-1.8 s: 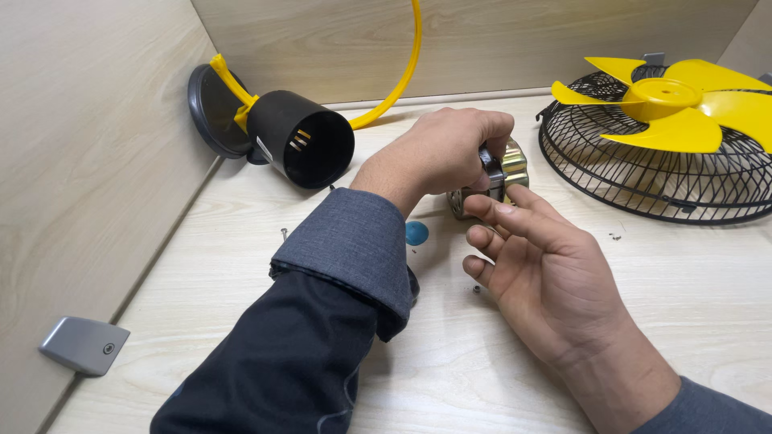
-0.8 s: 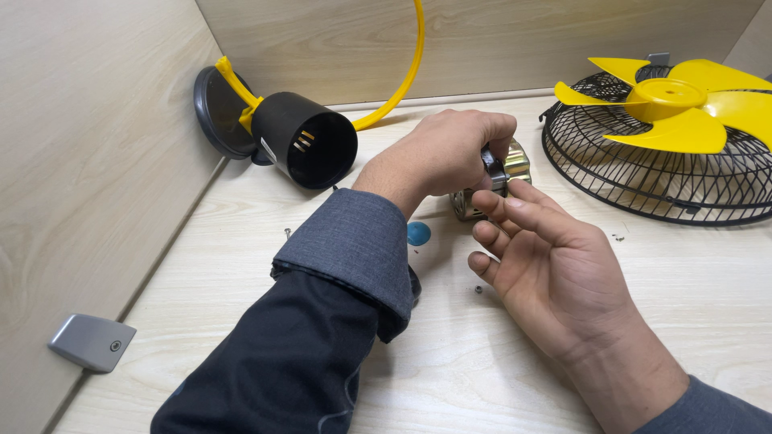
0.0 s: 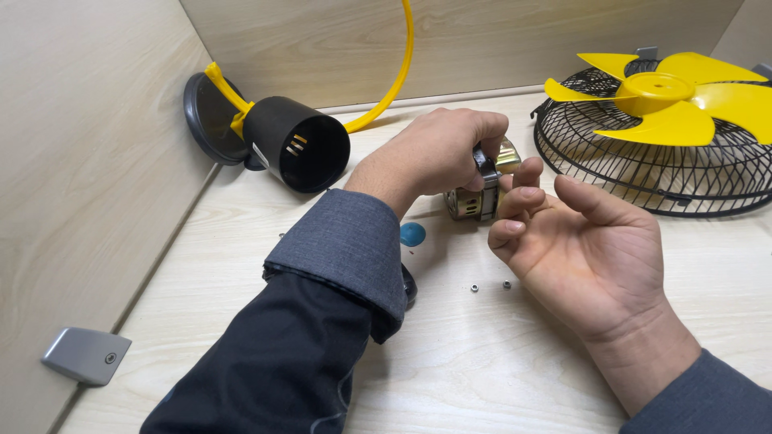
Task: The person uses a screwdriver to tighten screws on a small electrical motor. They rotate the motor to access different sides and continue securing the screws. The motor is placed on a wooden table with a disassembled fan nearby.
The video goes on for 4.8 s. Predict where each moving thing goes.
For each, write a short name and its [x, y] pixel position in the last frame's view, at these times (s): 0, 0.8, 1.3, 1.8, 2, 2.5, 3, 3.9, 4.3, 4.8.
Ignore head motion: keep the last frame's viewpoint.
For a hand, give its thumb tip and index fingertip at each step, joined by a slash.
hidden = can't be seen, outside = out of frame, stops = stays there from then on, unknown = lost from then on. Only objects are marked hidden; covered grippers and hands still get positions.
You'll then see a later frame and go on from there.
small metal electric motor: [482, 180] [500, 179] [502, 178] [500, 180] [502, 179] [510, 178] [508, 179] [519, 179] [514, 181] [511, 178]
left hand: [477, 191]/[487, 155] [482, 192]/[493, 156] [484, 188]/[491, 154] [485, 188]/[494, 159] [485, 187]/[498, 156] [482, 180]/[503, 156] [480, 170]/[499, 154] [484, 185]/[506, 164] stops
right hand: [568, 177]/[534, 165] [549, 177]/[506, 173] [507, 198]/[502, 167] [511, 217]/[504, 164] [510, 221]/[503, 164] [518, 219]/[507, 180] [516, 224]/[510, 176] [537, 220]/[519, 181] [535, 225]/[518, 177] [541, 221]/[521, 177]

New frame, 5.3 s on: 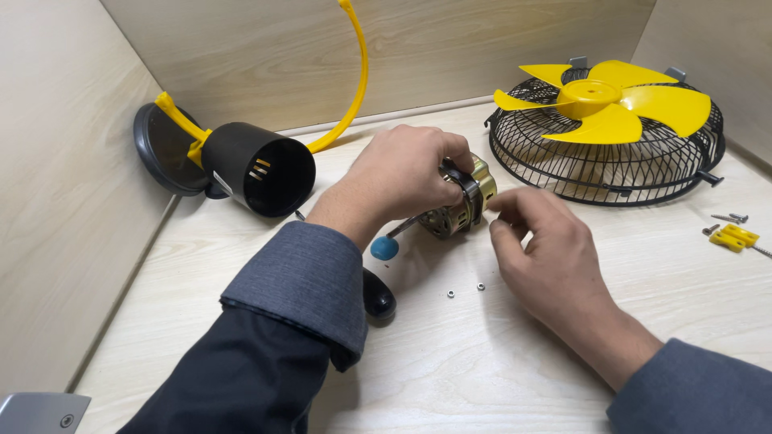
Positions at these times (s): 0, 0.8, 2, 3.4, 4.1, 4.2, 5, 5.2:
small metal electric motor: [458, 197] [474, 217] [468, 210] [468, 210] [468, 210] [468, 210] [465, 193] [458, 195]
black-handled screwdriver: [372, 287] [406, 282] [563, 261] [537, 264] [586, 239] [611, 232] [568, 253] [563, 254]
bent metal bracket: hidden hidden [438, 261] [419, 275] [341, 288] [344, 297] hidden hidden
left hand: [451, 197]/[464, 173] [471, 180]/[481, 170] [291, 361]/[227, 287] [406, 275]/[400, 257] [342, 274]/[333, 253] [382, 246]/[359, 216] [471, 196]/[436, 147] [470, 195]/[434, 146]
right hand: [498, 225]/[493, 210] [407, 284]/[406, 263] [670, 304]/[615, 291] [637, 299]/[588, 288] [691, 303]/[625, 279] [700, 311]/[629, 268] [616, 315]/[603, 275] [615, 318]/[602, 275]

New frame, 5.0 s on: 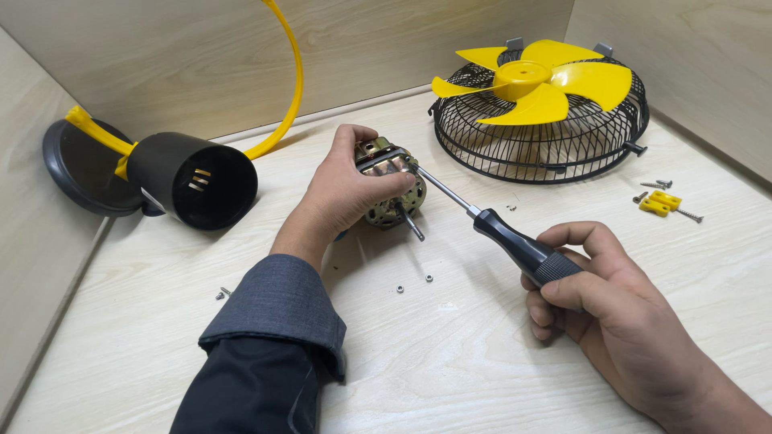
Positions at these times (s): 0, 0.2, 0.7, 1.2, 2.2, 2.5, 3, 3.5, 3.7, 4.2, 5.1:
small metal electric motor: [390, 183] [382, 185] [375, 189] [373, 190] [382, 192] stops
left hand: [412, 183]/[376, 135] [411, 182]/[373, 135] [413, 191]/[376, 133] [410, 193]/[399, 151] stops
right hand: [553, 286]/[542, 248] [553, 289]/[542, 249] [556, 291]/[543, 245] [555, 304]/[549, 250] [557, 307]/[555, 253] [557, 302]/[559, 247] [539, 301]/[544, 251] stops

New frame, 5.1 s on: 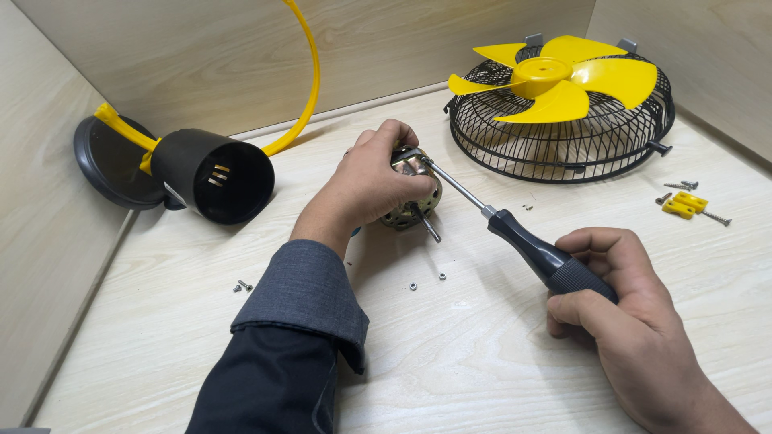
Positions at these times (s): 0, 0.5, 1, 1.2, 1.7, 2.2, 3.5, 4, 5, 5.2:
black-handled screwdriver: [516, 234] [514, 233] [506, 234] [505, 236] [512, 235] [509, 237] [496, 231] stops
right hand: [558, 302]/[569, 252] [558, 302]/[567, 253] [536, 291]/[550, 255] [546, 272]/[548, 258] [535, 298]/[563, 254] [536, 285]/[553, 259] [513, 287]/[531, 253] [515, 273]/[530, 252] [509, 270]/[523, 255] [511, 260]/[522, 253]

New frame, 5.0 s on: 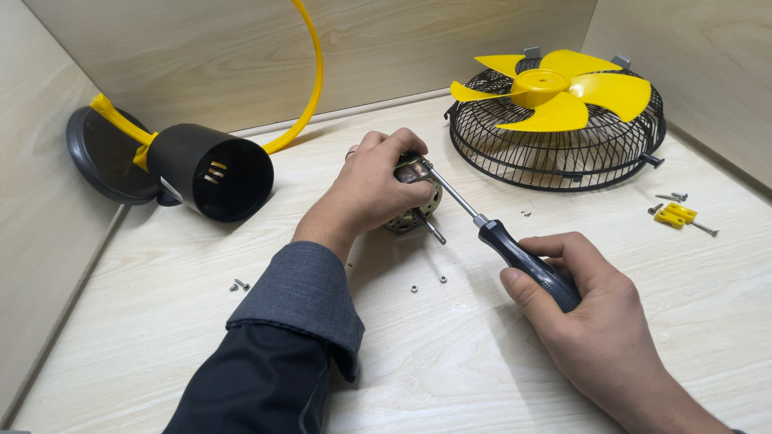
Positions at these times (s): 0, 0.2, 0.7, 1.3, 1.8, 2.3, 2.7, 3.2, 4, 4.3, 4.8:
small metal electric motor: [407, 192] [408, 191] [410, 190] [409, 193] [407, 190] [408, 188] [409, 189] [405, 188] [390, 176] [392, 177] [399, 177]
left hand: [428, 198]/[424, 156] [428, 198]/[424, 156] [432, 197]/[422, 151] [432, 199]/[423, 157] [428, 197]/[419, 155] [431, 194]/[419, 152] [430, 196]/[421, 153] [427, 188]/[414, 149] [396, 172]/[368, 133] [395, 188]/[367, 133] [419, 186]/[366, 136]
right hand: [509, 280]/[523, 265] [512, 270]/[522, 263] [503, 283]/[525, 255] [507, 277]/[521, 266] [509, 270]/[518, 258] [505, 284]/[523, 252] [510, 279]/[526, 254] [512, 266]/[521, 242] [511, 264]/[533, 242] [507, 263]/[530, 242] [502, 263]/[528, 243]

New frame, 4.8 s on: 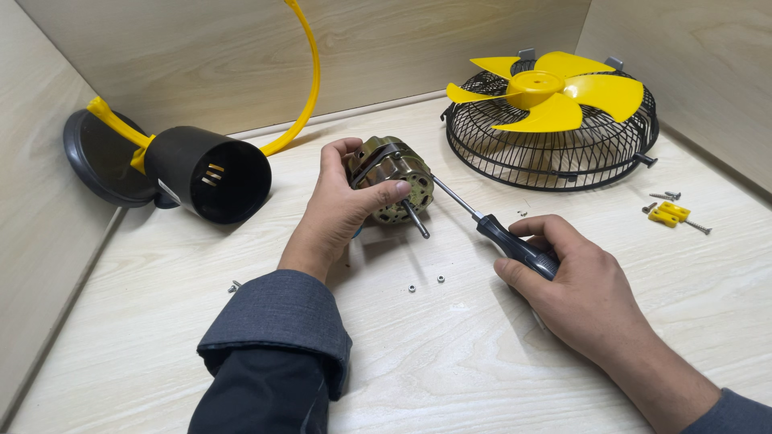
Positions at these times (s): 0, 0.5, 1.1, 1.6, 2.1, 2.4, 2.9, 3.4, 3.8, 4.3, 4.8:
black-handled screwdriver: [496, 231] [498, 230] [497, 231] [493, 235] [491, 222] [491, 219] [500, 215] [504, 208] [508, 208] [503, 216] [503, 212]
left hand: [410, 189]/[357, 139] [415, 199]/[372, 146] [426, 178]/[393, 146] [426, 182]/[396, 146] [429, 183]/[391, 141] [428, 186]/[390, 138] [426, 188]/[380, 137] stops
right hand: [493, 265]/[519, 245] [502, 265]/[522, 245] [500, 263]/[521, 244] [511, 277]/[515, 253] [503, 261]/[516, 235] [521, 276]/[533, 212] [531, 266]/[551, 227] [547, 251]/[575, 211] [551, 249]/[580, 216] [543, 259]/[555, 246] [554, 247]/[571, 230]

